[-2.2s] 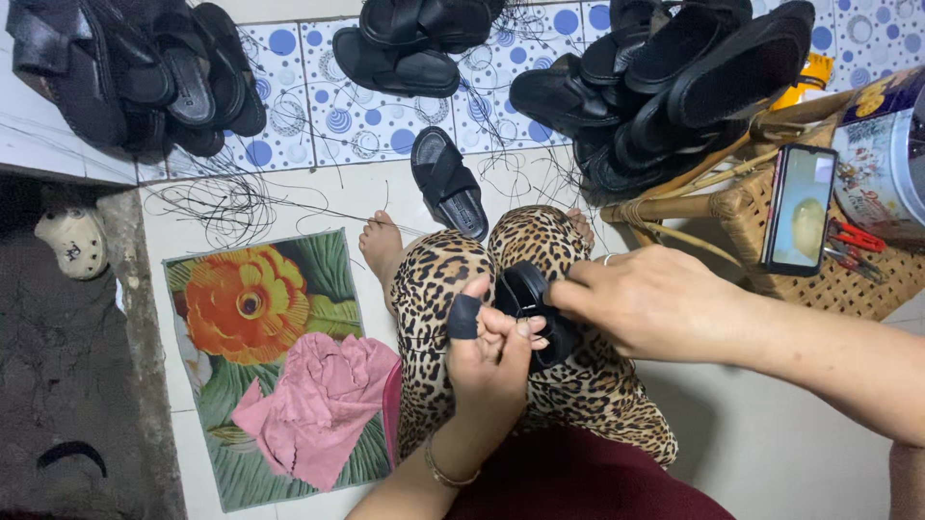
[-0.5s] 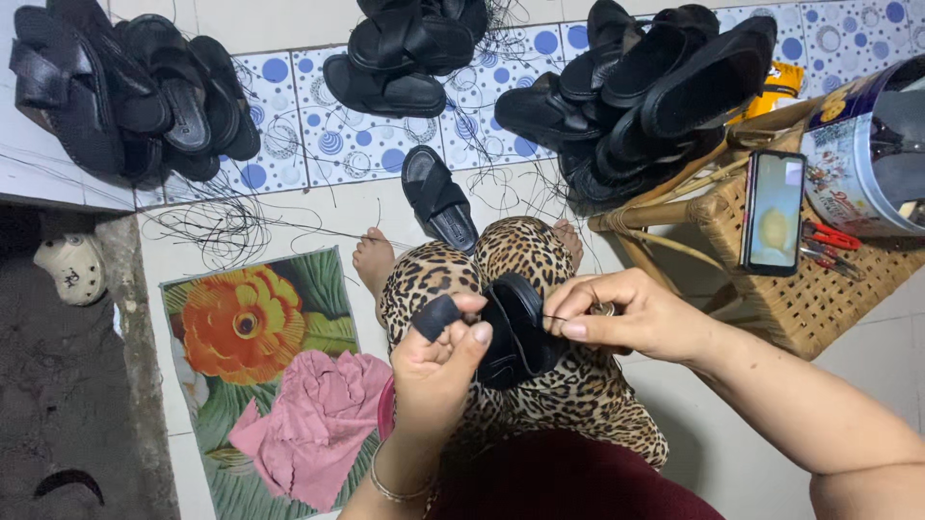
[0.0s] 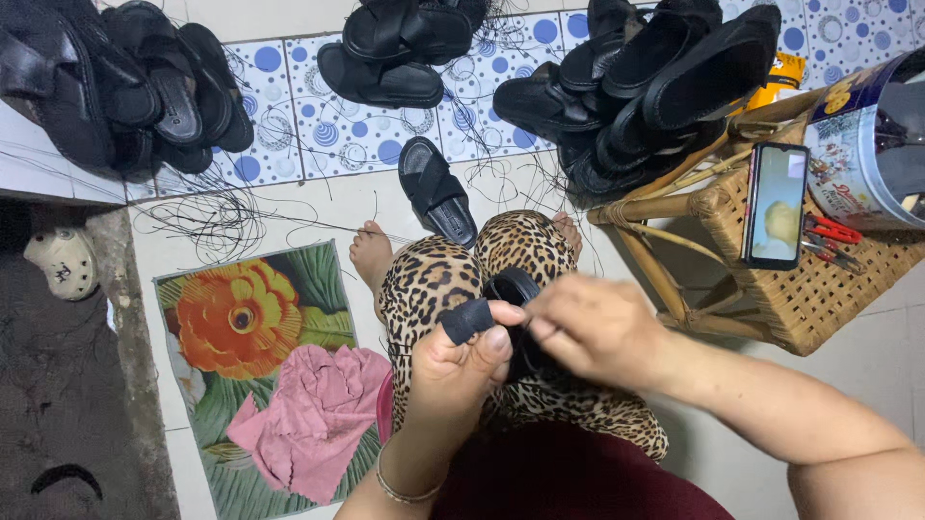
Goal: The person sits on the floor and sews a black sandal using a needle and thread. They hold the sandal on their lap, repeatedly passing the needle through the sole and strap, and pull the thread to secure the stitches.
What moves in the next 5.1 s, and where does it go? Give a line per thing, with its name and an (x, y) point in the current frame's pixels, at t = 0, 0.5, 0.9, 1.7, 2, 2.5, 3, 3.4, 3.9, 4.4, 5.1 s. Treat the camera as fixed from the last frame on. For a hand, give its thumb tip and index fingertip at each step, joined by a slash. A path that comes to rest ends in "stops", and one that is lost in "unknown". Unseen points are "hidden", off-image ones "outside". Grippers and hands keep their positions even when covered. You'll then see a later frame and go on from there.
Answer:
black cross-strap sandal: (517, 321) (521, 322) (515, 321) (526, 340) (531, 326) (539, 323) (536, 326) (549, 325) (549, 319) (546, 318) (534, 317)
stitching awl needle: (602, 301) (603, 296) (604, 291) hidden hidden hidden hidden (609, 331) (600, 322) (570, 328) (579, 330)
black sewing thread: (523, 312) (498, 331) (498, 318) (502, 323) (503, 324) (447, 358) (482, 348) (427, 358) (427, 358) (468, 345) (527, 325)
left hand: (500, 333)/(517, 316) (480, 356)/(509, 352) (319, 292)/(356, 297) (488, 327)/(495, 313) (382, 344)/(412, 348) (303, 378)/(331, 394) (392, 332)/(346, 293) (578, 367)/(541, 287) (584, 357)/(545, 282) (581, 355)/(544, 279) (579, 400)/(581, 379)
right hand: (541, 313)/(536, 313) (614, 224)/(603, 195) (560, 304)/(564, 331) (533, 330)/(528, 302) (547, 318)/(519, 251) (558, 344)/(561, 288) (643, 353)/(611, 314) (645, 351)/(594, 331) (654, 346)/(587, 322) (597, 338)/(592, 323) (596, 343)/(616, 332)

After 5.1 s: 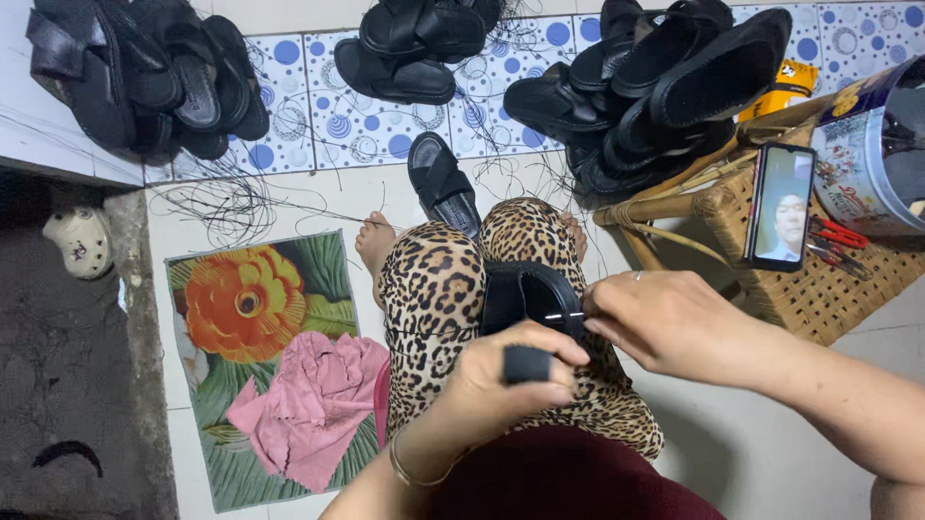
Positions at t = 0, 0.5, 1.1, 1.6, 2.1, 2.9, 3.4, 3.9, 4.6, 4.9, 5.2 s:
stitching awl needle: (575, 315) (583, 325) hidden hidden (645, 311) (635, 326) (638, 293) (623, 344) (598, 320) (608, 316) (571, 320)
black sewing thread: (523, 306) (559, 328) (575, 323) (529, 329) (520, 333) (523, 325) (564, 327) (554, 328) (536, 329) stops
left hand: (570, 377)/(572, 357) (558, 338)/(561, 291) (549, 321)/(544, 270) (515, 322)/(516, 283) (470, 340)/(467, 305) (583, 406)/(588, 374) (537, 326)/(502, 354) (553, 351)/(554, 342) (555, 349)/(515, 280) (575, 345)/(539, 278) (574, 345)/(541, 277)
right hand: (591, 328)/(611, 318) (620, 340)/(592, 316) (631, 315)/(631, 343) (622, 350)/(596, 355) (624, 293)/(626, 293) (601, 341)/(583, 317) (611, 305)/(616, 316) (573, 357)/(572, 339) (633, 341)/(576, 316) (655, 337)/(583, 315) (623, 330)/(587, 318)

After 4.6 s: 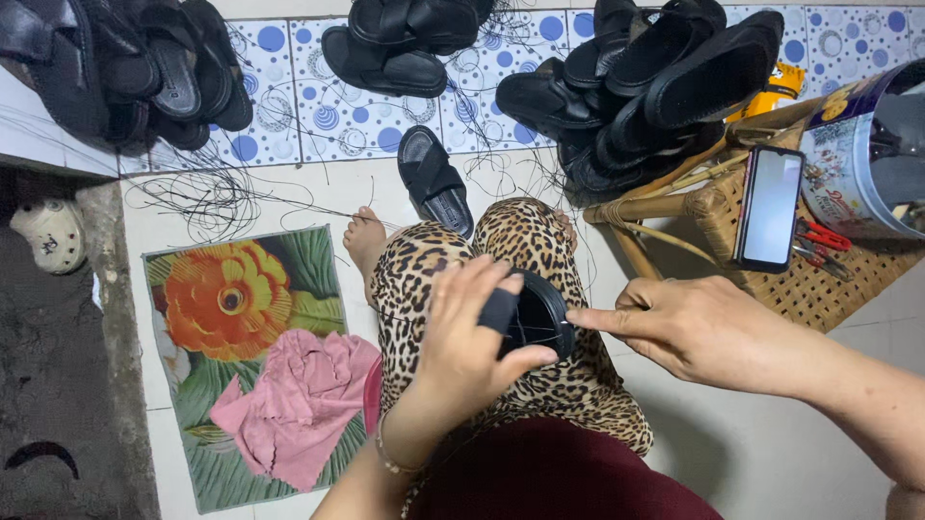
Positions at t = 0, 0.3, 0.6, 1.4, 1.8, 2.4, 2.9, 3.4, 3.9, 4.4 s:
stitching awl needle: (593, 321) (603, 316) (565, 320) (573, 317) (597, 309) (637, 297) (648, 355) (756, 277) (861, 201) (643, 341)
black sewing thread: (532, 331) (532, 331) (532, 331) (531, 332) (541, 328) (557, 320) (527, 331) (544, 334) (574, 322) (502, 326)
left hand: (552, 351)/(511, 281) (571, 346)/(535, 278) (569, 347)/(537, 277) (522, 332)/(534, 330) (527, 356)/(557, 310) (514, 313)/(501, 262) (498, 316)/(508, 303) (537, 365)/(553, 334) (483, 384)/(485, 376) (266, 303)/(314, 320)
right hand: (628, 341)/(572, 317) (648, 337)/(578, 315) (617, 331)/(582, 318) (593, 341)/(576, 305) (688, 346)/(633, 305) (600, 304)/(605, 325) (606, 366)/(612, 381) (556, 345)/(558, 340) (807, 185)/(825, 165) (597, 346)/(584, 358)

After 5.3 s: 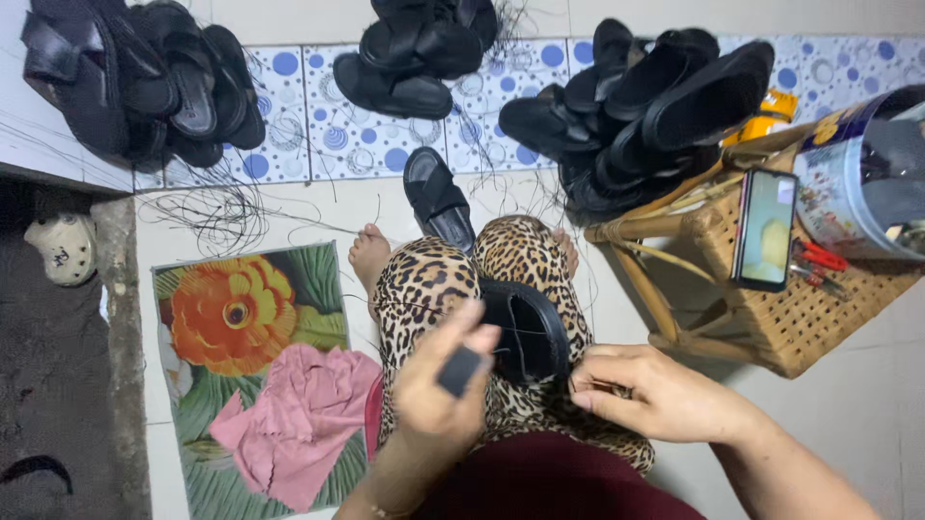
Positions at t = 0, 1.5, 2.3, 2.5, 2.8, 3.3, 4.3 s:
black cross-strap sandal: (520, 332) (509, 328) (548, 308) (544, 334) (545, 349) (546, 318) (538, 298)
stitching awl needle: (616, 390) (598, 275) (675, 304) (682, 297) (677, 299) (689, 306) (652, 345)
black sewing thread: (523, 341) (509, 329) (524, 319) (531, 355) (506, 361) (544, 332) (556, 267)
left hand: (476, 350)/(469, 313) (506, 323)/(492, 330) (429, 356)/(439, 364) (444, 394)/(449, 413) (426, 412)/(432, 433) (412, 389)/(408, 367) (373, 354)/(335, 328)
right hand: (577, 397)/(586, 399) (552, 280)/(551, 290) (625, 304)/(640, 227) (642, 308)/(632, 232) (638, 313)/(620, 242) (662, 299)/(639, 253) (610, 332)/(610, 285)

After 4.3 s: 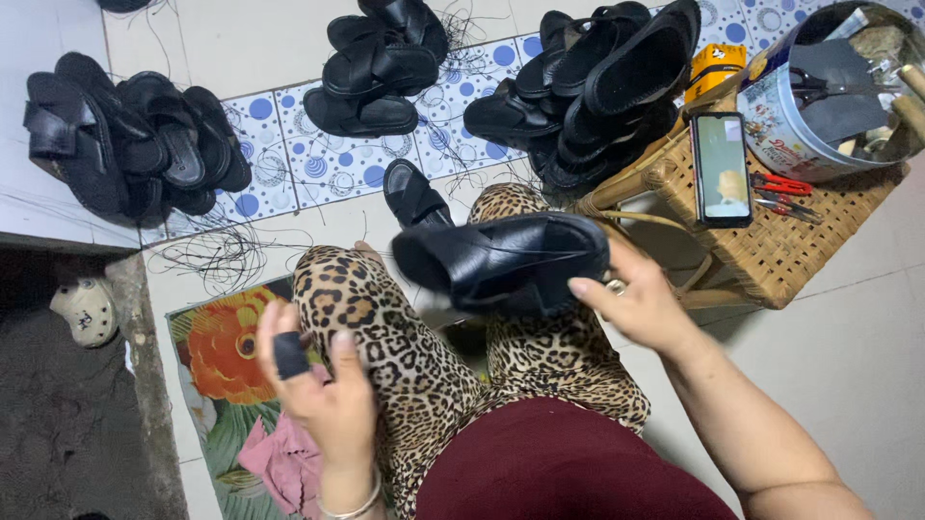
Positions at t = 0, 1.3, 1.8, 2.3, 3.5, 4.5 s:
black cross-strap sandal: (503, 263) (476, 285) stops
stitching awl needle: (614, 286) hidden (549, 316) (540, 295) (525, 299) (543, 296)
black sewing thread: (513, 231) (486, 312) (418, 354) (387, 331) (387, 331) (505, 302)
left hand: (347, 329)/(308, 309) (455, 380)/(435, 395) (219, 389)/(192, 420) (516, 330)/(483, 258) (528, 319)/(493, 257) (495, 316)/(495, 281)
right hand: (572, 281)/(567, 239) (518, 324)/(501, 277) (518, 335)/(501, 274) (560, 305)/(529, 290) (548, 307)/(547, 292) (589, 300)/(528, 292)

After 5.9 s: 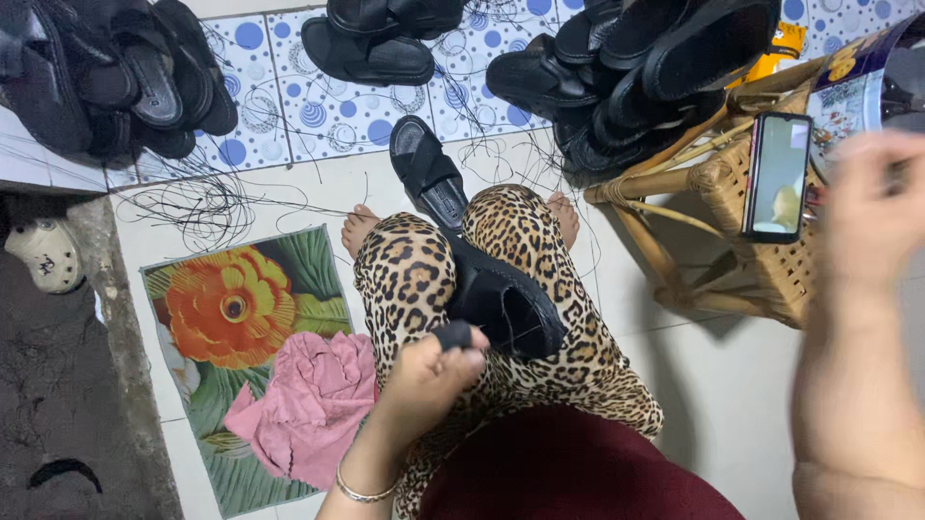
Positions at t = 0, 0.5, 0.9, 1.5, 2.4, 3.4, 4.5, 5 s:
black cross-strap sandal: (502, 299) (503, 299) (504, 300) (502, 302) (502, 302) (501, 289) (504, 262) (495, 262)
stitching awl needle: (892, 176) (610, 296) (601, 326) (829, 175) (602, 285) (579, 316) (591, 320) (597, 313)
black sewing thread: (517, 318) (510, 318) (509, 319) (555, 322) (492, 321) (482, 326) (414, 322) (414, 322)
left hand: (481, 356)/(486, 352) (509, 368)/(503, 355) (513, 368)/(498, 341) (500, 386)/(484, 395) (361, 305)/(398, 306) (388, 323)/(370, 312) (558, 344)/(521, 269) (566, 339)/(525, 269)
right hand: (836, 155)/(830, 174) (562, 302)/(554, 301) (551, 322)/(555, 320) (808, 176)/(822, 158) (576, 285)/(574, 311) (548, 311)/(532, 264) (610, 328)/(582, 310) (634, 327)/(581, 316)

